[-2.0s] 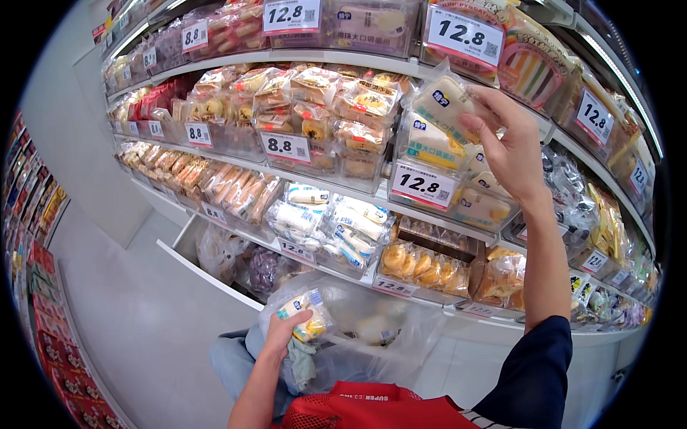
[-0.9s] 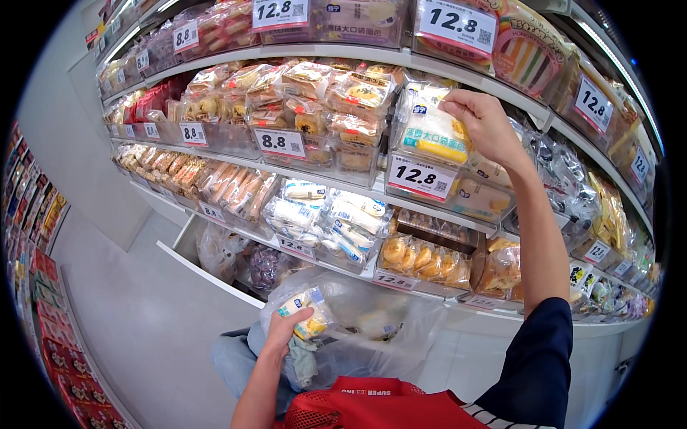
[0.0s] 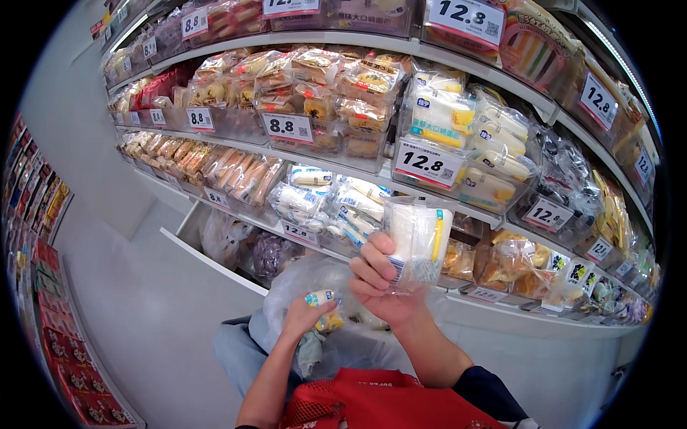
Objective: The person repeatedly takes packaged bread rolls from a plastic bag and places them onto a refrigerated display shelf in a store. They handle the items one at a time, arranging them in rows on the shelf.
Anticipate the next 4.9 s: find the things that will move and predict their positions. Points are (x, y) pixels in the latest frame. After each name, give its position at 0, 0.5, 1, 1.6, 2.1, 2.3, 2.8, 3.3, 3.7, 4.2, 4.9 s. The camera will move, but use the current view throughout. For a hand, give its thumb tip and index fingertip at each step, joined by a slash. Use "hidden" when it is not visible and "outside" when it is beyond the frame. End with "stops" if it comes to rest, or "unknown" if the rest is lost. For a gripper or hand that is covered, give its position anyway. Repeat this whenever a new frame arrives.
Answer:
white bread packet with yellow and blue label: (415, 243) (391, 260) (318, 318) (311, 336) (311, 342) (316, 339) (327, 343) (333, 342) (336, 341) (337, 338) (334, 343)
white bread packet with yellow and blue label: (324, 311) (327, 304) (339, 299) (354, 294) stops
white bread packet with yellow and blue label: (441, 118) (441, 118) (441, 118) (441, 118) (441, 118) (441, 118) (441, 118) (441, 118) (441, 118) (442, 117) (439, 132)
gray-green cloth: (309, 352) (313, 359) (298, 368) (278, 369) (277, 369) (284, 366) (297, 368) (301, 363) stops
left hand: (333, 304)/(321, 300) (328, 299)/(303, 285) (314, 319)/(316, 301) (307, 332)/(309, 306) (307, 332)/(313, 310) (309, 331)/(314, 315) (310, 334)/(318, 320) (318, 332)/(325, 318) (322, 332)/(328, 317) (325, 332)/(331, 318) (319, 340)/(327, 323)
right hand: (407, 240)/(394, 251) (376, 264)/(374, 279) (338, 298)/(336, 294) (328, 340)/(329, 325) (329, 349)/(332, 334) (330, 350)/(331, 332) (472, 112)/(475, 90) (462, 91)/(462, 81) (458, 87)/(459, 92) (455, 97)/(451, 94) (461, 150)/(462, 128)

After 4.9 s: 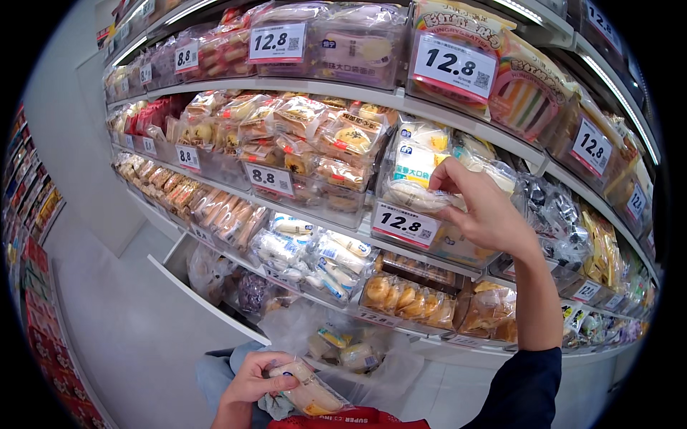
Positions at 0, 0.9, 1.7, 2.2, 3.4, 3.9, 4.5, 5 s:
white bread packet with yellow and blue label: (307, 388) (301, 392) (301, 394) (299, 392) (301, 386) (295, 379) (288, 377) (281, 385)
white bread packet with yellow and blue label: (419, 164) (419, 160) (419, 170) (424, 174) (321, 307) (307, 331) (300, 359) (297, 372)
gray-green cloth: (277, 405) (271, 410) (272, 409) (269, 409) (280, 413) (277, 408) (292, 409) hidden
left hand: (293, 385)/(301, 369) (288, 386)/(296, 370) (289, 389)/(297, 374) (286, 385)/(295, 371) (287, 376)/(296, 362) (281, 370)/(284, 346) (277, 349)/(285, 337) (268, 352)/(285, 346)
right hand: (440, 210)/(442, 187) (432, 172)/(436, 152) (432, 182)/(431, 144) (438, 152)/(431, 136) (352, 317)/(351, 310) (333, 337)/(331, 330) (313, 365)/(311, 361) (368, 311)/(370, 293)

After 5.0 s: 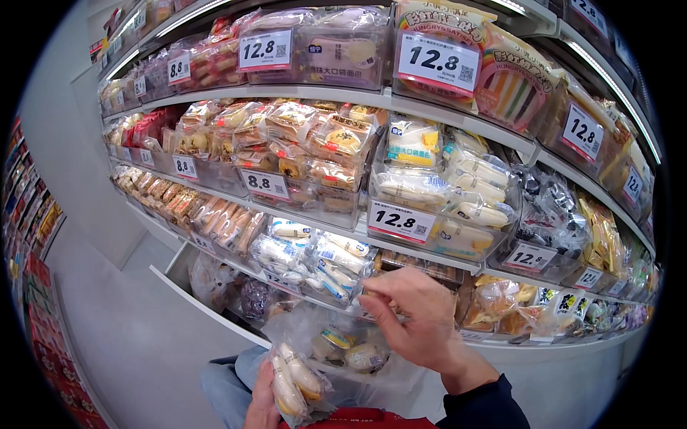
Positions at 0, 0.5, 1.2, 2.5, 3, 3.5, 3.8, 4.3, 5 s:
white bread packet with yellow and blue label: (287, 387) (290, 388) (280, 392) outside stops
white bread packet with yellow and blue label: (303, 373) (305, 372) (294, 374) (277, 417) (277, 417) (277, 417) hidden hidden hidden
white bread packet with yellow and blue label: (412, 186) (413, 181) (303, 352) (284, 409) (284, 409) (284, 409) hidden hidden hidden
white bread packet with yellow and blue label: (482, 214) (482, 214) (482, 214) (482, 214) (480, 213) (485, 206) (345, 381) (298, 416) (296, 415)
left hand: (272, 354)/(290, 348) (270, 360)/(289, 349) (275, 375)/(266, 361) (261, 416)/(242, 400) (261, 413)/(244, 395) (258, 409)/(242, 390) (295, 415)/(273, 381) (298, 426)/(296, 409) (296, 426)/(294, 407)
right hand: (369, 308)/(370, 290) (436, 198)/(440, 175) (316, 362)/(316, 356) (457, 255)/(466, 237) (496, 219)/(502, 199) (512, 209)/(511, 204) (383, 387)/(376, 380) (486, 205)/(494, 180) (477, 213)/(496, 202)

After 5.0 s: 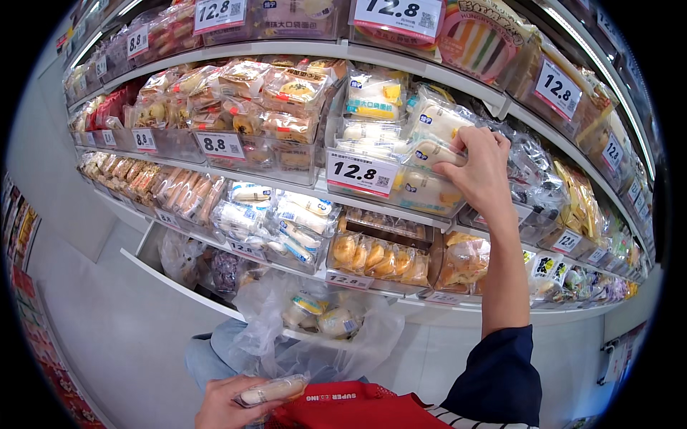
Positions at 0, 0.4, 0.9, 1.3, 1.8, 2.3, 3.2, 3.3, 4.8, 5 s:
white bread packet with yellow and blue label: (272, 390) (274, 390) (272, 392) (270, 388) (211, 395) (225, 375) stops
small stack of white bread packets: (438, 148) (440, 146) (438, 148) (436, 141) (257, 385) (269, 394) (265, 390) stops
white bread packet with yellow and blue label: hidden hidden hidden hidden hidden hidden (422, 154) (422, 154) (238, 392) (241, 398)
gray-green cloth: hidden hidden hidden hidden (195, 422) (199, 392) (202, 402) (203, 402) (229, 408) (228, 412)
left hand: (274, 402)/(269, 382) (274, 402)/(269, 383) (274, 404)/(269, 383) (271, 402)/(261, 381) (209, 404)/(198, 385) (228, 380)/(226, 363) (231, 374)/(216, 352) (231, 374)/(216, 352) (232, 374)/(230, 370) (231, 375)/(229, 373)
right hand: (442, 167)/(462, 155) (446, 160)/(465, 146) (443, 167)/(457, 150) (451, 154)/(462, 137) (286, 384)/(287, 372) (285, 393)/(296, 379) (324, 304)/(340, 301) (347, 258)/(359, 257) (267, 401)/(241, 371) (272, 404)/(248, 370)

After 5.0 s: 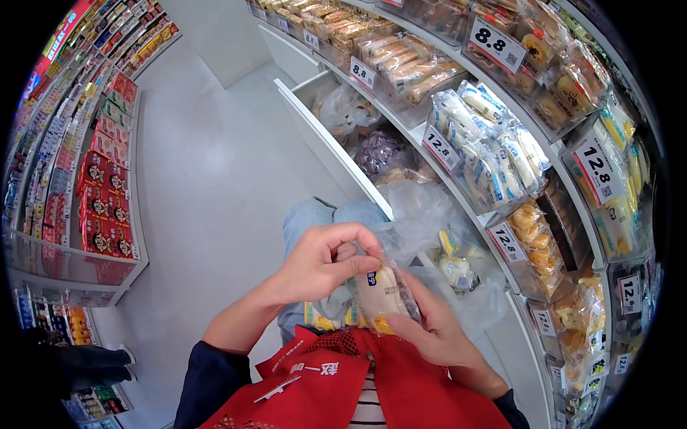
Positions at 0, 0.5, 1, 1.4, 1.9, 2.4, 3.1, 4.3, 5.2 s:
white bread packet with yellow and blue label: (385, 299) (361, 312) (350, 312) (348, 309) (344, 308) (344, 308) hidden hidden hidden
bunch of white bread packets: (651, 166) (651, 166) (635, 157) (633, 151) (636, 149) (653, 183) (419, 244) (377, 246) (382, 248)
gray-green cloth: (334, 301) (289, 305) hidden hidden hidden hidden (367, 310) (354, 311) (357, 314)
left hand: (374, 264)/(375, 260) (333, 285)/(333, 278) (332, 294)/(328, 277) (333, 287)/(328, 267) (327, 278)/(322, 262) (349, 268)/(345, 252) (410, 269)/(405, 226) (366, 254)/(379, 225) (368, 275)/(392, 234)
right hand: (392, 320)/(391, 268) (402, 294)/(396, 274) (628, 173)/(647, 144) (629, 160)/(640, 143) (640, 163)/(644, 149) unknown

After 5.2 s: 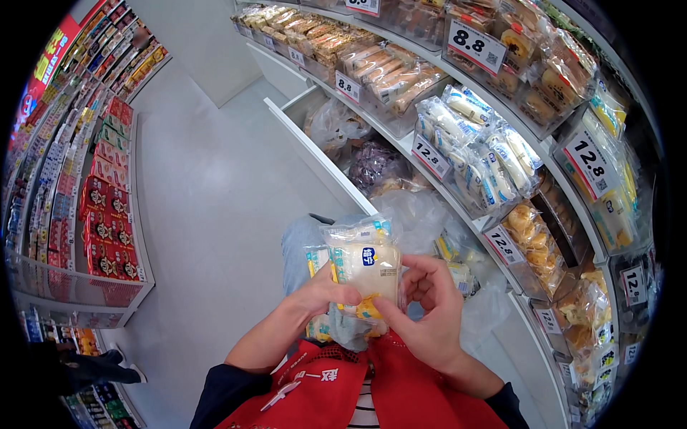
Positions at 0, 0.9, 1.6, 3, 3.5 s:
bunch of white bread packets: (364, 268) (395, 278) (399, 276) (388, 273) (392, 263)
gray-green cloth: (350, 329) (357, 332) (352, 335) (358, 331) (374, 330)
left hand: (356, 292)/(382, 249) (387, 296)/(395, 258) (393, 306)/(395, 273) (375, 284)/(371, 238) (367, 295)/(375, 256)
right hand: (379, 303)/(401, 263) (416, 268)/(421, 253) (435, 253)/(448, 239) (396, 298)/(415, 266) (407, 286)/(425, 260)

